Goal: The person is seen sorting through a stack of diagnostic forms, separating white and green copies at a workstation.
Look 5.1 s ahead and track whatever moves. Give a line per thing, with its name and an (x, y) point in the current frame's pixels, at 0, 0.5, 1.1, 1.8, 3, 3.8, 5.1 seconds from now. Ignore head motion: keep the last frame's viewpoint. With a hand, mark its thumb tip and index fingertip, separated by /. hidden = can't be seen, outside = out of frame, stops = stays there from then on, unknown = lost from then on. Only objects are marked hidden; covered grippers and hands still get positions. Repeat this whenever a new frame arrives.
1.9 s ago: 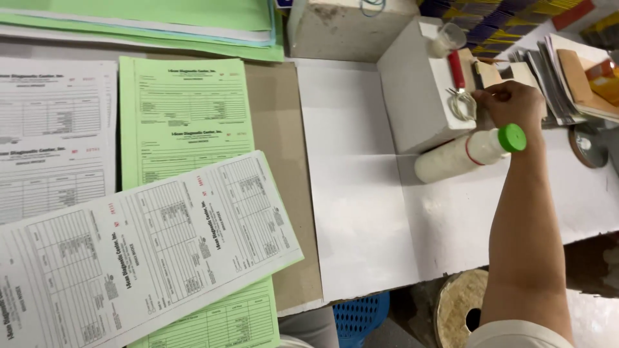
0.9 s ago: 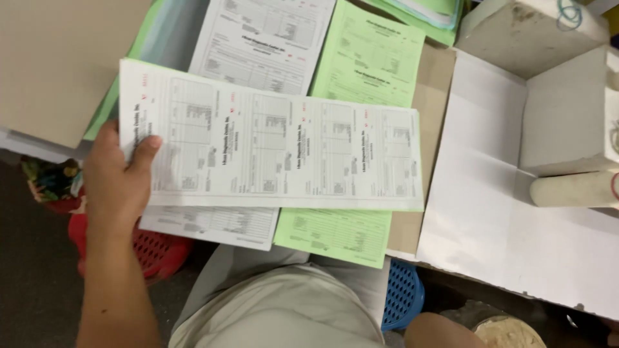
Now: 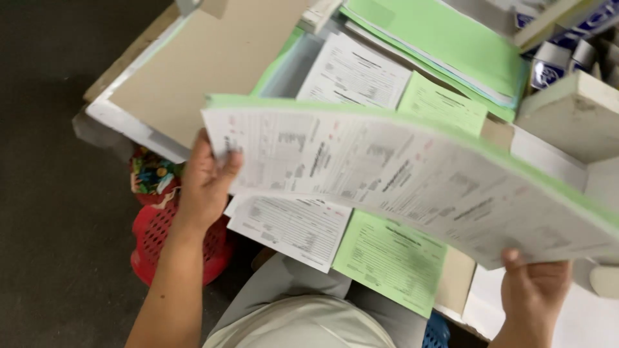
squared stack of collated white and green forms: (406, 174) (405, 202) (420, 200) (565, 321) (568, 336) (562, 338) (569, 340)
left hand: (240, 152)/(237, 135) (253, 167)/(251, 140) (276, 178)/(274, 159) (475, 260)/(469, 243) outside/(527, 339) outside/(527, 342) outside/(544, 331)
right hand: (506, 246)/(527, 231) (500, 253)/(515, 242) (485, 231)/(505, 217) outside outside outside (548, 320)/(570, 301)

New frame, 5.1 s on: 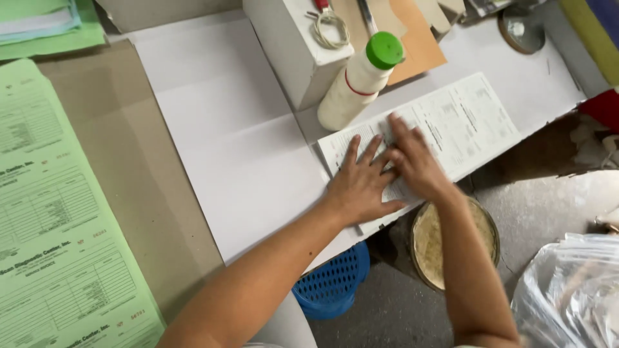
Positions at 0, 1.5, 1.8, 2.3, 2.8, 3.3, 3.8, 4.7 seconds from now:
brown cardboard-covered pad: (384, 19) (384, 19) (384, 19) outside (505, 74) (440, 137) (415, 169) outside
slim black-handled knife: (367, 15) (367, 15) outside outside outside hidden hidden hidden
left hand: (404, 210)/(397, 168) (409, 209)/(408, 164) (407, 206)/(408, 161) (408, 202)/(410, 157) (409, 206)/(407, 148) (402, 203)/(392, 167) outside outside
right hand: (395, 153)/(398, 119) (404, 10)/outside outside outside (511, 62)/(520, 43) (446, 126)/(468, 103) outside outside

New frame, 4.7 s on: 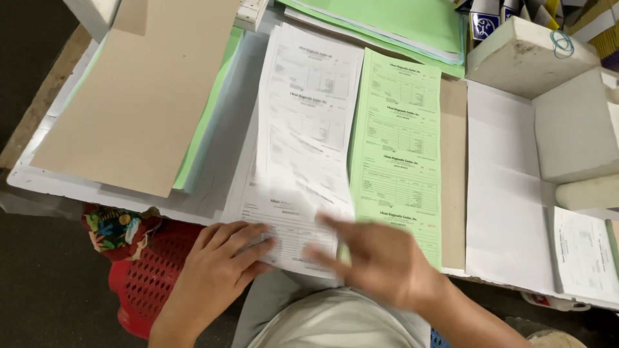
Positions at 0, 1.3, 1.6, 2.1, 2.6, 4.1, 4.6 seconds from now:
fanned bunch of white and green forms: (308, 145) (412, 128) (334, 136) (360, 165) (398, 160) (401, 134) (402, 160)
left hand: (265, 270)/(266, 244) (272, 249)/(274, 237) (270, 259)/(271, 232) (262, 263)/(271, 247) (263, 267)/(266, 255) (273, 262)/(273, 246) (270, 259)/(270, 251)
right hand: (343, 233)/(347, 197) (412, 229)/(408, 212) (339, 250)/(331, 237) (396, 277)/(401, 273) (413, 279)/(420, 282) (437, 240)/(462, 201) (408, 275)/(415, 273)

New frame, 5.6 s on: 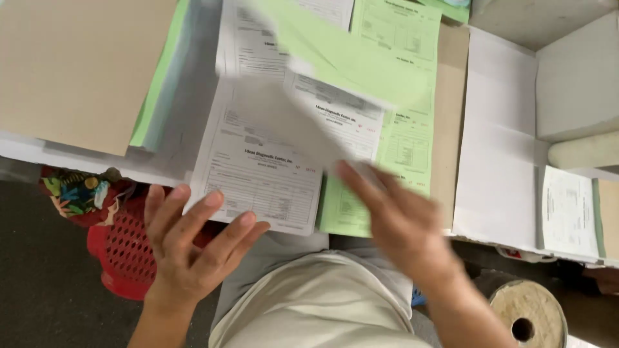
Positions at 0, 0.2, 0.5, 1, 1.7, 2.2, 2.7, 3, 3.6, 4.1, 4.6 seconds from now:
fanned bunch of white and green forms: (319, 82) (351, 136) (409, 132) (468, 121) (351, 131) (394, 127) (404, 121) (444, 115) (366, 112) (401, 124) (475, 86)
left hand: (269, 227)/(255, 215) (264, 238)/(266, 205) (255, 223)/(261, 209) (260, 233)/(266, 220) (269, 233)/(245, 199) (243, 236)/(253, 218) (253, 232)/(260, 220) (256, 229)/(263, 217) (269, 230)/(238, 205) (252, 224)/(258, 207) (262, 230)/(259, 218)
right hand: (365, 205)/(349, 187) (392, 232)/(403, 232) (404, 253)/(406, 257) (507, 188)/(532, 158) (370, 247)/(375, 237) (397, 255)/(402, 255) (423, 223)/(428, 211) (486, 182)/(492, 163) (390, 210)/(365, 179) (412, 259)/(422, 260) (458, 190)/(447, 153)

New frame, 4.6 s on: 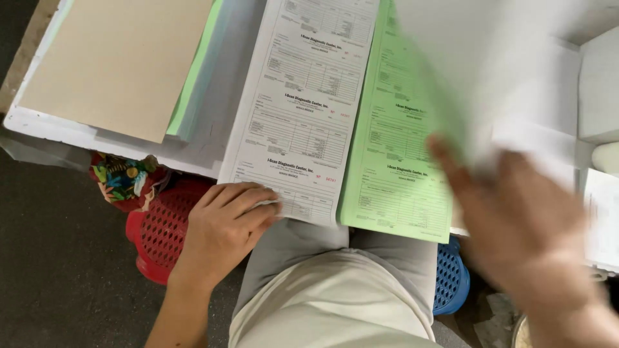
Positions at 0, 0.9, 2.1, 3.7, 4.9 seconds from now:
fanned bunch of white and green forms: (484, 77) (414, 124) (386, 122) (546, 83) (374, 103)
left hand: (276, 219)/(273, 207) (274, 215)/(279, 200) (291, 223)/(285, 181) (292, 212)/(288, 204) (272, 210)/(276, 196)
right hand: (468, 180)/(456, 143) (418, 243)/(425, 246) (420, 227)/(427, 218) (569, 118)/(566, 103) (413, 213)/(414, 208)

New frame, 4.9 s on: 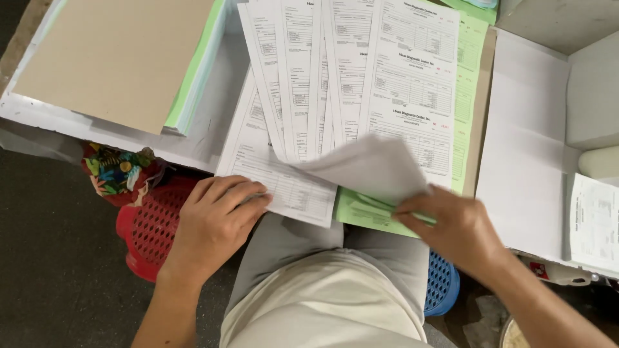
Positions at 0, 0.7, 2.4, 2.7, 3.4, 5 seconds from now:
fanned bunch of white and green forms: (363, 106) (342, 105) (400, 84) (474, 52) (324, 94) (313, 55)
left hand: (261, 212)/(265, 198) (284, 210)/(283, 196) (273, 215)/(275, 202) (278, 219)/(273, 205) (289, 195)/(293, 172) (284, 170)/(220, 144)
right hand: (400, 215)/(402, 210) (400, 197)/(407, 169) (462, 168)/(463, 155) (515, 127)/(511, 79) (352, 174)/(356, 164) (390, 125)/(389, 98)

